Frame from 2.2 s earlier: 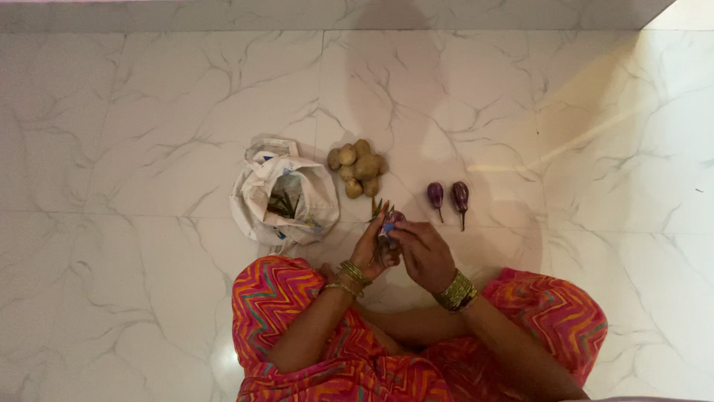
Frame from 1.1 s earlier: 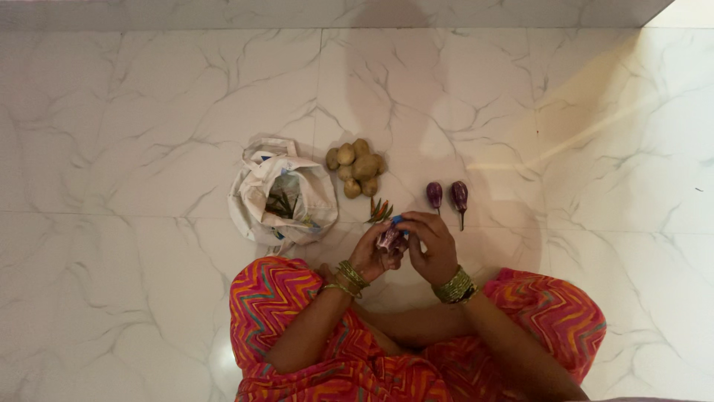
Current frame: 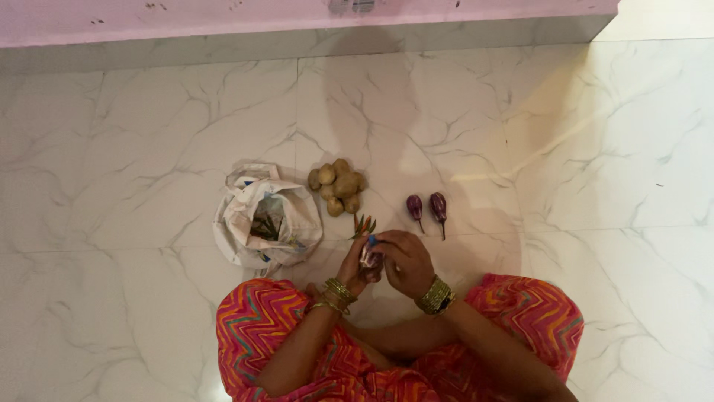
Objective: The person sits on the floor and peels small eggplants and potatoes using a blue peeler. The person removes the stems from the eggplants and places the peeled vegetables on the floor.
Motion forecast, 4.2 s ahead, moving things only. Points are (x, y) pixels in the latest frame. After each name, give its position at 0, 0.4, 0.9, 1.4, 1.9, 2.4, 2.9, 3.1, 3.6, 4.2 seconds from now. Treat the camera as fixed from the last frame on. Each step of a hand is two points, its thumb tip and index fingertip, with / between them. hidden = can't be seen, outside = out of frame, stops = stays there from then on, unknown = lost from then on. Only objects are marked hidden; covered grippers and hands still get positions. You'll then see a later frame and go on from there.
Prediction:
blue peeler: (374, 241) (378, 238) (377, 237) (381, 244) (372, 242) (373, 243) (378, 242) (362, 257) (364, 257) (367, 251)
left hand: (364, 232)/(373, 255) (368, 236)/(381, 256) (363, 234)/(377, 257) (360, 233)/(377, 248) (362, 235)/(373, 256) (356, 236)/(375, 236) (357, 235)/(376, 237) (364, 230)/(375, 248) (363, 236)/(381, 247) (362, 235)/(382, 239)
right hand: (386, 252)/(377, 245) (393, 248)/(381, 239) (391, 246)/(381, 238) (386, 250)/(379, 235) (386, 248)/(373, 237) (388, 250)/(378, 242) (392, 251)/(380, 243) (379, 269)/(367, 262) (380, 269)/(367, 262) (381, 265)/(369, 253)

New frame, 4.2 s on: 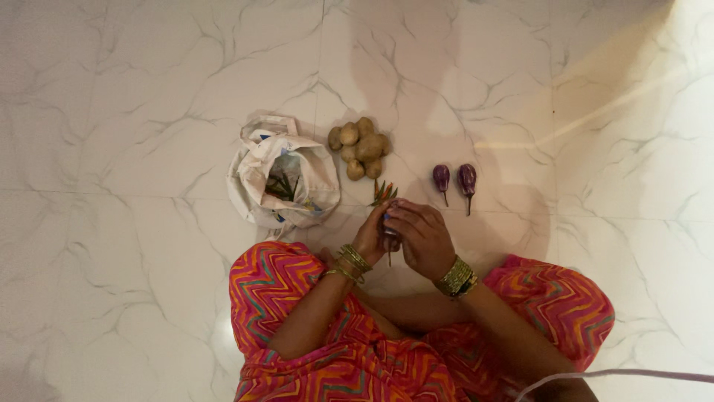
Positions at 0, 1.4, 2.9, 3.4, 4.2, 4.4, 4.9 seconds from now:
small purple eggplant: (392, 223) (399, 218) (402, 216) (396, 208) (393, 215) stops
blue peeler: (388, 217) (419, 206) (413, 202) (398, 209) (409, 218) (392, 224) (427, 205)
left hand: (382, 200)/(403, 205) (418, 230)/(404, 201) (389, 205)/(401, 200) (380, 194)/(409, 199) stops
right hand: (402, 233)/(390, 220) (417, 206)/(413, 192) (422, 211)/(415, 197) (411, 220)/(402, 213) (414, 220)/(407, 211) (404, 234)/(395, 229) (434, 200)/(425, 189)

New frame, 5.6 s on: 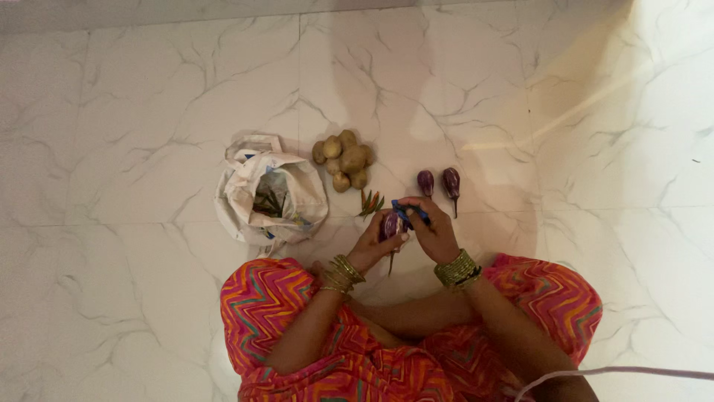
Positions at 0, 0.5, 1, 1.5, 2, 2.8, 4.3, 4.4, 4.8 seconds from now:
small purple eggplant: (392, 227) (391, 222) (392, 223) (389, 220) (395, 222) (384, 225) (381, 222) stops
blue peeler: (407, 213) (398, 209) (401, 211) (402, 210) (400, 210) (381, 215) (393, 210) (391, 210) (386, 213)
left hand: (406, 233)/(398, 213) (399, 232)/(387, 204) (398, 230)/(388, 205) (402, 231)/(388, 203) (406, 238)/(393, 208) (398, 228)/(385, 203) (368, 203)/(387, 228) stops
right hand: (406, 210)/(399, 199) (405, 218)/(395, 202) (408, 216)/(398, 200) (405, 213)/(396, 196) (409, 213)/(398, 199) (396, 231)/(383, 218) (407, 218)/(394, 205) (403, 222)/(390, 210) (402, 223)/(390, 214)

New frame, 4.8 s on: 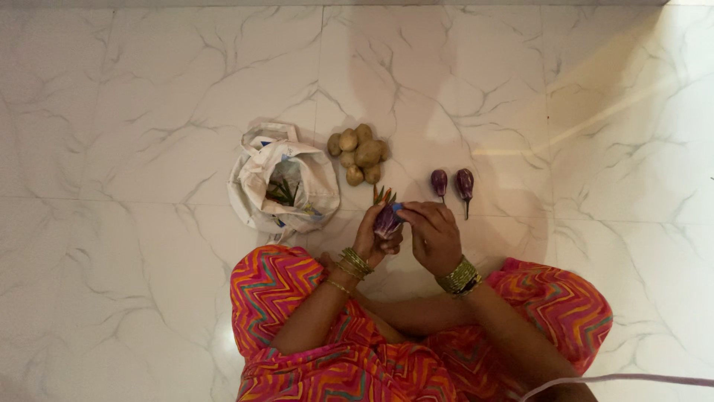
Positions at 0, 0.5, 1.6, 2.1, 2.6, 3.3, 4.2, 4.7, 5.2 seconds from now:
blue peeler: (398, 209) (388, 218) (380, 227) (399, 207) (401, 205) (401, 209) (384, 225) stops
left hand: (380, 199)/(395, 223) (384, 201)/(400, 220) (374, 206)/(393, 217) (384, 204)/(395, 229) (384, 205)/(397, 225) (382, 204)/(400, 216) (381, 203)/(404, 213) stops
right hand: (413, 220)/(402, 210) (406, 230)/(394, 220) (397, 243)/(384, 234) (413, 221)/(401, 209) (414, 220)/(401, 209) (415, 222)/(402, 211) (403, 237)/(388, 232) (402, 243)/(387, 232) (405, 235)/(389, 226)

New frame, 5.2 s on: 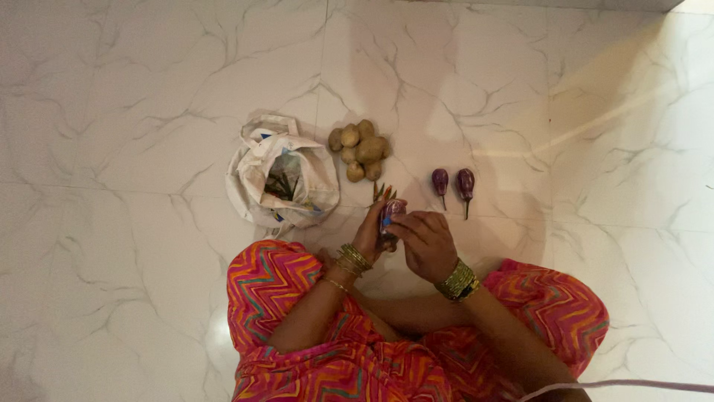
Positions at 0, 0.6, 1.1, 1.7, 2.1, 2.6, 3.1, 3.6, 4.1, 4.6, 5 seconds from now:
blue peeler: (387, 221) (387, 222) (386, 222) (389, 216) (405, 201) (405, 200) (392, 215) (391, 221) (392, 219) (407, 226) (429, 211)
left hand: (380, 198)/(405, 208) (384, 199)/(404, 211) (383, 198)/(394, 212) (378, 197)/(398, 202) (383, 199)/(396, 212) (388, 201)/(403, 212) (384, 193)/(404, 200) (375, 191)/(401, 194) (376, 193)/(402, 194) (384, 195)/(392, 187) (415, 225)/(406, 190)
right hand: (406, 233)/(390, 224) (400, 240)/(387, 234) (405, 234)/(390, 228) (406, 230)/(392, 221) (416, 212)/(405, 203) (418, 213)/(406, 203) (407, 227)/(395, 222) (407, 234)/(392, 226) (409, 234)/(395, 226) (407, 227)/(410, 212) (426, 207)/(430, 196)

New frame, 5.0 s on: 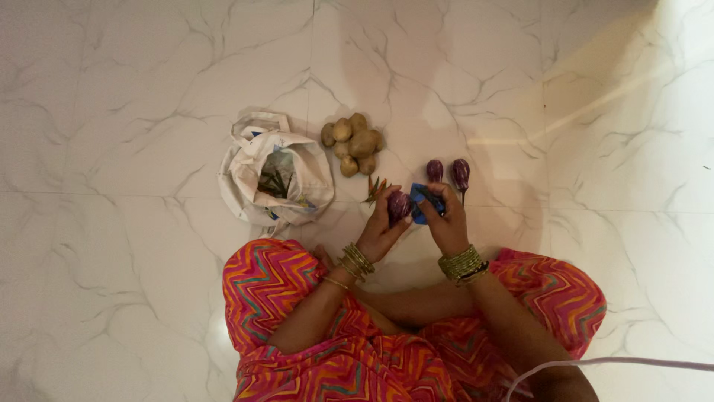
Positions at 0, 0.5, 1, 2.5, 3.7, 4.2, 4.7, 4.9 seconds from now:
small purple eggplant: (398, 204) (392, 205) (394, 205) (388, 202) (385, 203) (385, 211) (388, 209) (385, 203)
blue peeler: (423, 203) (386, 217) (408, 200) (407, 199) (376, 214) (384, 206) (399, 192) (380, 208)
left hand: (410, 218)/(399, 184) (395, 218)/(390, 186) (402, 218)/(392, 188) (404, 214)/(387, 185) (367, 190)/(388, 195) (374, 189)/(395, 203) (377, 187)/(395, 201) (368, 186)/(392, 198)
right hand: (420, 199)/(424, 189) (396, 225)/(385, 217) (412, 198)/(404, 186) (413, 205)/(404, 190) (393, 231)/(377, 221) (398, 220)/(384, 210) (407, 205)/(400, 190) (396, 225)/(381, 214)

